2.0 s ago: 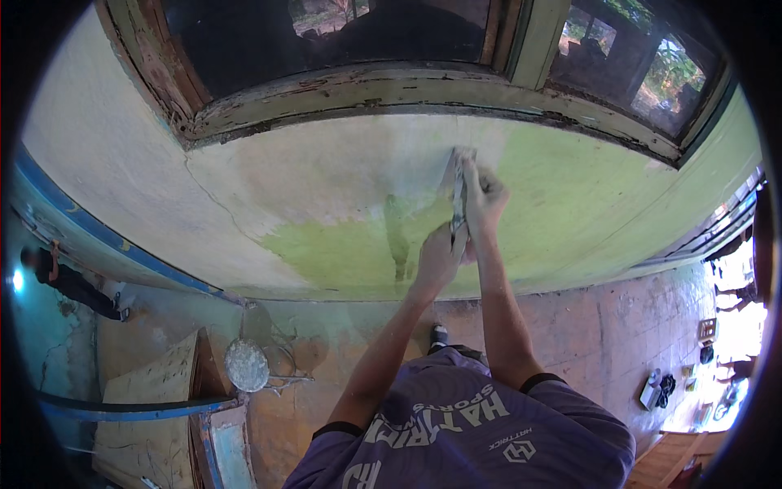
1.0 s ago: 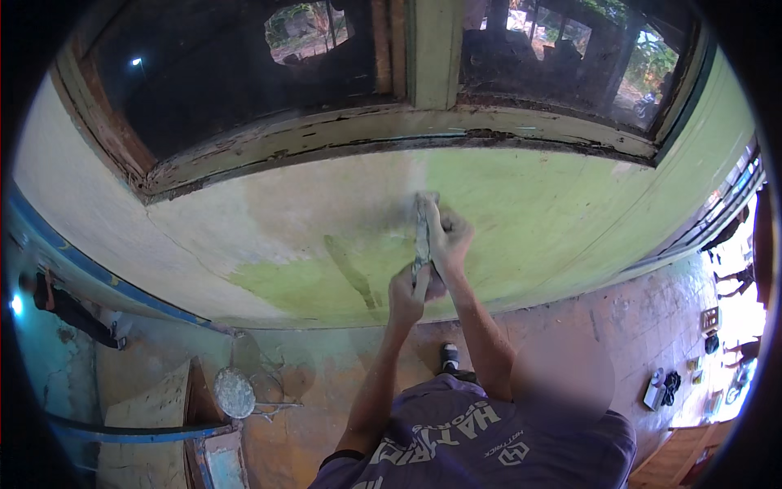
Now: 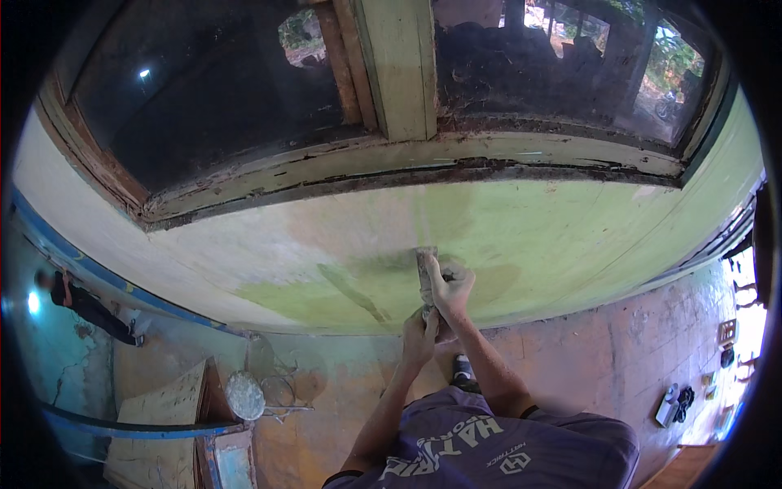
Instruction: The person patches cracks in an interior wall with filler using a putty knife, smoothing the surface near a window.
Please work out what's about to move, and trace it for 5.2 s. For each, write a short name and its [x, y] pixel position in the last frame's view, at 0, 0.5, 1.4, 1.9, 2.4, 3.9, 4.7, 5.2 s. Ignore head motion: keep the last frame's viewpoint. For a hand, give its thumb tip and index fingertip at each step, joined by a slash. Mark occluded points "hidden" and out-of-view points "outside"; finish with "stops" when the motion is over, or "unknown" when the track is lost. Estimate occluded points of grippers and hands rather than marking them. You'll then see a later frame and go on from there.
metal putty knife: [426, 285] [422, 292] [396, 241] [378, 233] [429, 247] [435, 284] [446, 282] [441, 292]
reddish sandpaper piece: [445, 331] [440, 341] [421, 307] [408, 307] [443, 309] [448, 327] [458, 330] [455, 338]
left hand: [434, 307]/[435, 315] [430, 314]/[429, 327] [410, 282]/[411, 300] [390, 272]/[393, 296] [438, 280]/[435, 295] [445, 306]/[442, 316] [451, 309]/[447, 314] [445, 311]/[443, 323]
right hand: [429, 254]/[436, 274] [423, 260]/[429, 281] [404, 211]/[407, 231] [380, 196]/[389, 225] [441, 213]/[448, 246] [443, 251]/[451, 275] [454, 250]/[459, 276] [442, 257]/[448, 280]

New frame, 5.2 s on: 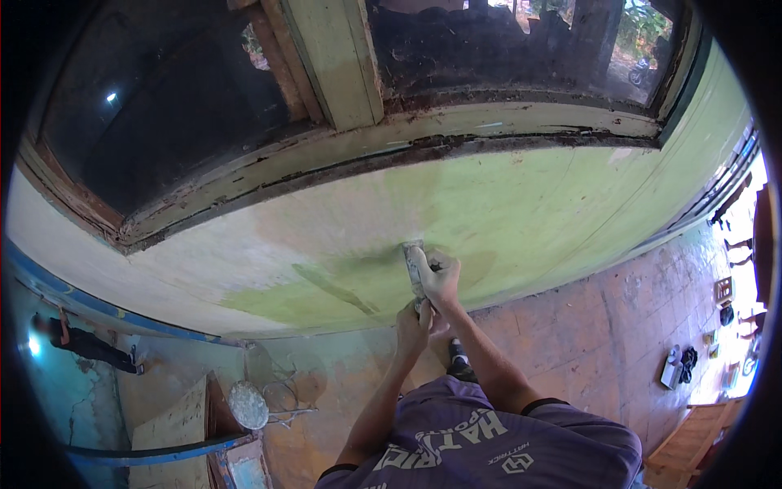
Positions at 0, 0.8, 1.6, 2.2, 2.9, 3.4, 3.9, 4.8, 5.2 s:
metal putty knife: [417, 280] [390, 231] [424, 280] [431, 281] [438, 280] [427, 264] [418, 245] [406, 242] [417, 277]
reddish sandpaper piece: [439, 324] [427, 300] [443, 314] [451, 315] [458, 323] [452, 311] [444, 297] [435, 300] [439, 325]
left hand: [424, 298]/[424, 310] [409, 265]/[411, 289] [432, 291]/[428, 301] [436, 296]/[436, 305] [449, 302]/[445, 312] [439, 287]/[436, 299] [436, 277]/[433, 290] [422, 274]/[421, 289] [424, 298]/[424, 313]
right hand: [412, 245]/[422, 267] [392, 189]/[405, 218] [422, 243]/[431, 261] [429, 246]/[437, 262] [438, 250]/[446, 268] [429, 231]/[439, 252] [425, 208]/[430, 232] [411, 204]/[420, 229] [415, 244]/[422, 260]

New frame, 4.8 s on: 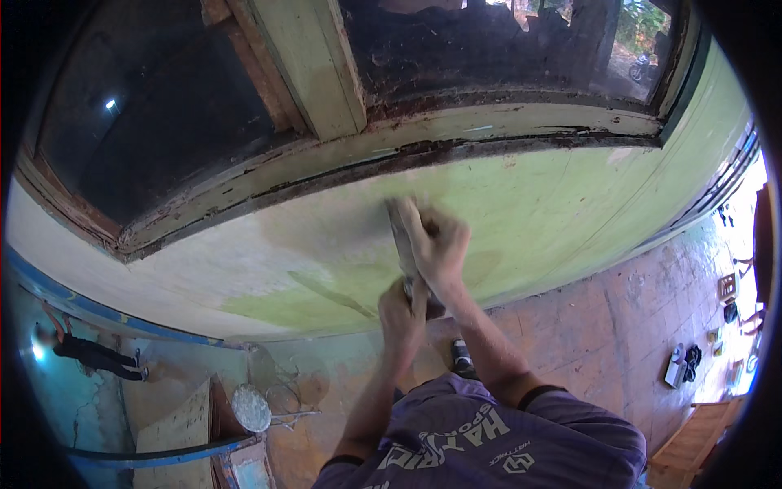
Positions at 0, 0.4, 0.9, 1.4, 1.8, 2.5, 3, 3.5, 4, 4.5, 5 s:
metal putty knife: [404, 247] [417, 281] [414, 278] [416, 265] [407, 224] [405, 243] [389, 225] [355, 237] [352, 270] [393, 279] [405, 280]
reddish sandpaper piece: [434, 306] [439, 330] [438, 326] [442, 314] [443, 296] [434, 298] [421, 290] [394, 303] [390, 319] [416, 330] [428, 328]
left hand: [421, 279]/[420, 294] [424, 303]/[424, 318] [426, 297]/[423, 309] [431, 289]/[428, 302] [429, 263]/[428, 280] [423, 272]/[423, 291] [407, 263]/[408, 281] [379, 269]/[382, 288] [370, 288]/[381, 311] [404, 297]/[403, 311] [416, 295]/[417, 310]
right hand: [409, 208]/[419, 233] [414, 248]/[421, 265] [412, 241]/[420, 260] [418, 229]/[427, 252] [411, 183]/[421, 215] [409, 206]/[419, 231] [391, 193]/[397, 212] [355, 192]/[372, 220] [344, 232]/[358, 245] [394, 242]/[400, 262] [406, 243]/[412, 262]

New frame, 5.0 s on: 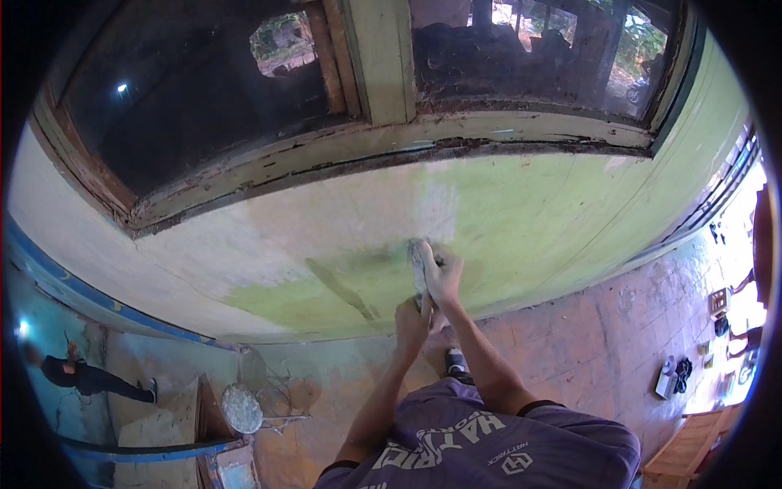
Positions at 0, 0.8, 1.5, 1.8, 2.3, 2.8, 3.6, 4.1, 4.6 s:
metal putty knife: [419, 274] [433, 231] [439, 224] [443, 275] [447, 272] [440, 246] [448, 306] [420, 239] [419, 206]
reddish sandpaper piece: [437, 322] [453, 295] [469, 299] [460, 322] [467, 308] [465, 295] [467, 341] [363, 366] [310, 385]
left hand: [428, 289]/[427, 305] [445, 263]/[439, 285] [458, 261]/[453, 282] [448, 296]/[444, 312] [456, 288]/[452, 304] [451, 274]/[450, 294] [466, 320]/[458, 336] [378, 367]/[359, 360] [308, 388]/[305, 384]
right hand: [424, 236]/[428, 256] [443, 192]/[453, 223] [444, 186]/[459, 220] [445, 238]/[455, 261] [453, 238]/[455, 247] [449, 204]/[453, 219] [453, 303]/[454, 307] [421, 218]/[422, 238] [421, 184]/[416, 207]

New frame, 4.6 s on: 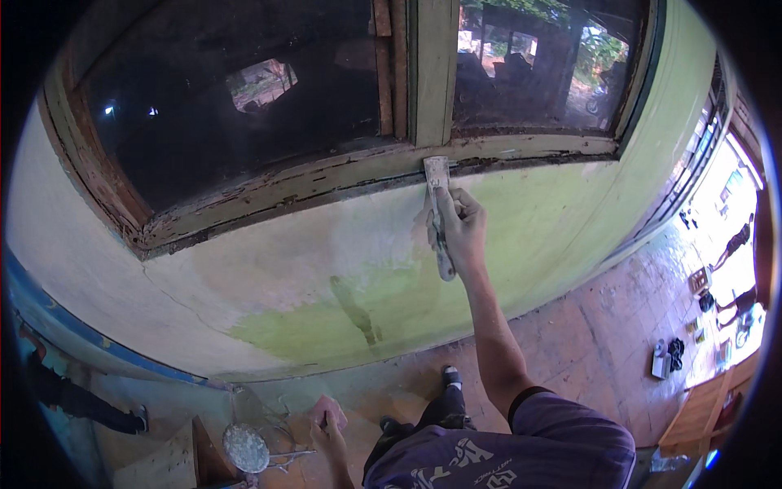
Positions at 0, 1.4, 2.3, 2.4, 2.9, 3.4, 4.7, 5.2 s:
metal putty knife: [440, 218] [486, 217] [469, 255] [472, 234] [468, 242] [477, 242] [507, 330] [507, 288]
reddish sandpaper piece: [329, 412] [325, 391] [384, 375] [383, 377] [367, 392] [338, 403] [333, 239] [405, 226]
left hand: [328, 414]/[323, 412] [318, 395]/[320, 392] [381, 378]/[374, 375] [381, 381]/[376, 378] [362, 397]/[360, 392] [333, 407]/[332, 401] [356, 254]/[333, 246] [400, 250]/[398, 226]
right hand: [442, 199]/[437, 219] [489, 199]/[482, 220] [467, 237]/[467, 258] [472, 215]/[470, 239] [466, 218]/[463, 243] [478, 215]/[470, 237] [506, 334]/[498, 332] [516, 293]/[500, 289]

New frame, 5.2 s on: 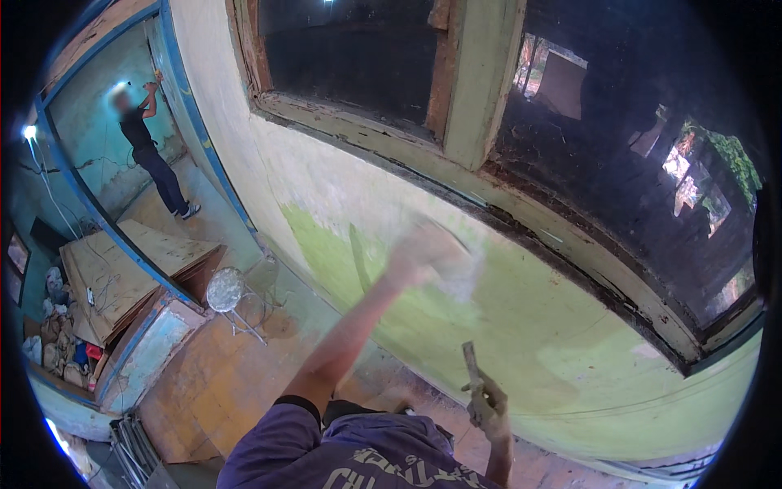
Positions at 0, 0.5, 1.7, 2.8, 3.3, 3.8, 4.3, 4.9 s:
metal putty knife: [475, 379] [445, 247] [386, 258] [371, 237] [372, 235] [412, 233] [428, 237] [409, 252]
reddish sandpaper piece: [442, 241] [337, 265] [266, 315] [293, 282] [299, 256] [302, 241] [309, 246] [320, 261]
left hand: [422, 255]/[433, 234] [326, 270]/[327, 253] [254, 312]/[259, 309] [281, 276]/[286, 276] [289, 249]/[298, 257] [293, 234]/[299, 244] [298, 237]/[304, 249] [309, 253]/[312, 265]
right hand: [474, 391]/[472, 374] [449, 277]/[444, 255] [382, 270]/[398, 250] [351, 250]/[370, 223] [356, 241]/[379, 225] [378, 233]/[411, 233] [392, 238]/[431, 237] [389, 253]/[422, 242]

